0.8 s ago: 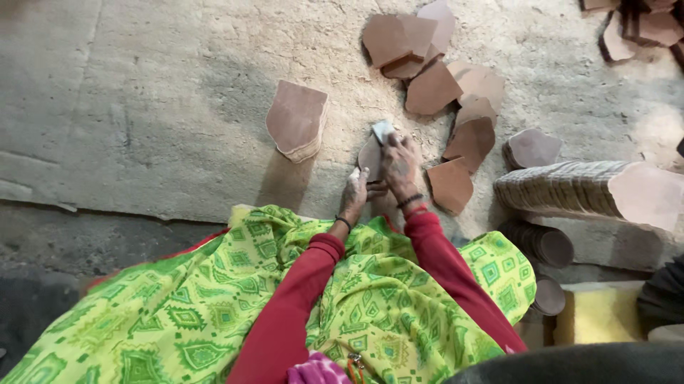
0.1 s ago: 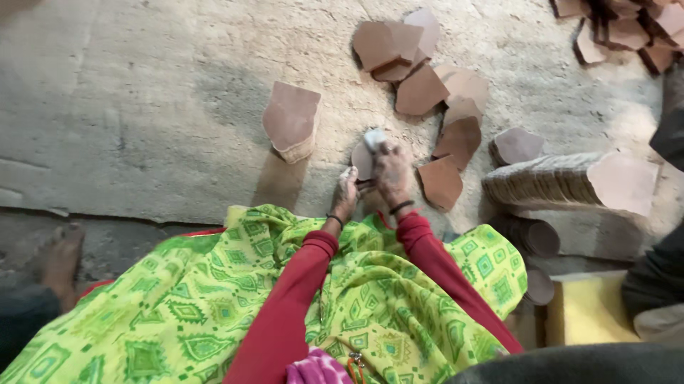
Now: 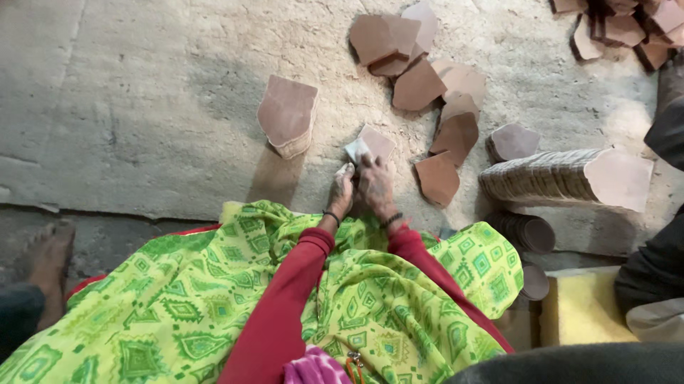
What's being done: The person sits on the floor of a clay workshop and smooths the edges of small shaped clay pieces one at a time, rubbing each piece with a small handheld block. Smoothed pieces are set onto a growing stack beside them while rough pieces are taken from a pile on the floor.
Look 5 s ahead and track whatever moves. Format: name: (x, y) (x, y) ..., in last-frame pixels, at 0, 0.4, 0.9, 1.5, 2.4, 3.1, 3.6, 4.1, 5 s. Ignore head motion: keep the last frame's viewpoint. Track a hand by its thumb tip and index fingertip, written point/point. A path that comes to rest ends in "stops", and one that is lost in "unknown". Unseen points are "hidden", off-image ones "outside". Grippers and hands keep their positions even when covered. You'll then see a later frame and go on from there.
small white sanding block: (357, 150) (384, 138) (394, 141) (387, 151) (375, 138) (369, 143) (376, 143) (398, 144) (369, 150)
flat shield-shaped clay piece: (373, 147) (367, 151) (370, 151) (372, 150) (367, 155) (363, 151) (364, 150) (370, 146) (369, 165)
left hand: (351, 164)/(359, 166) (351, 160)/(360, 164) (352, 160)/(362, 161) (356, 157)/(359, 157) (352, 165)/(361, 162) (337, 151)/(353, 165) (333, 150)/(361, 150) (362, 158)/(363, 154) (370, 163)/(375, 158)
right hand: (363, 175)/(361, 156) (381, 158)/(380, 144) (387, 157)/(387, 146) (379, 172)/(378, 168) (380, 158)/(374, 143) (367, 171)/(366, 161) (377, 163)/(373, 150) (401, 160)/(401, 144) (380, 165)/(377, 147)

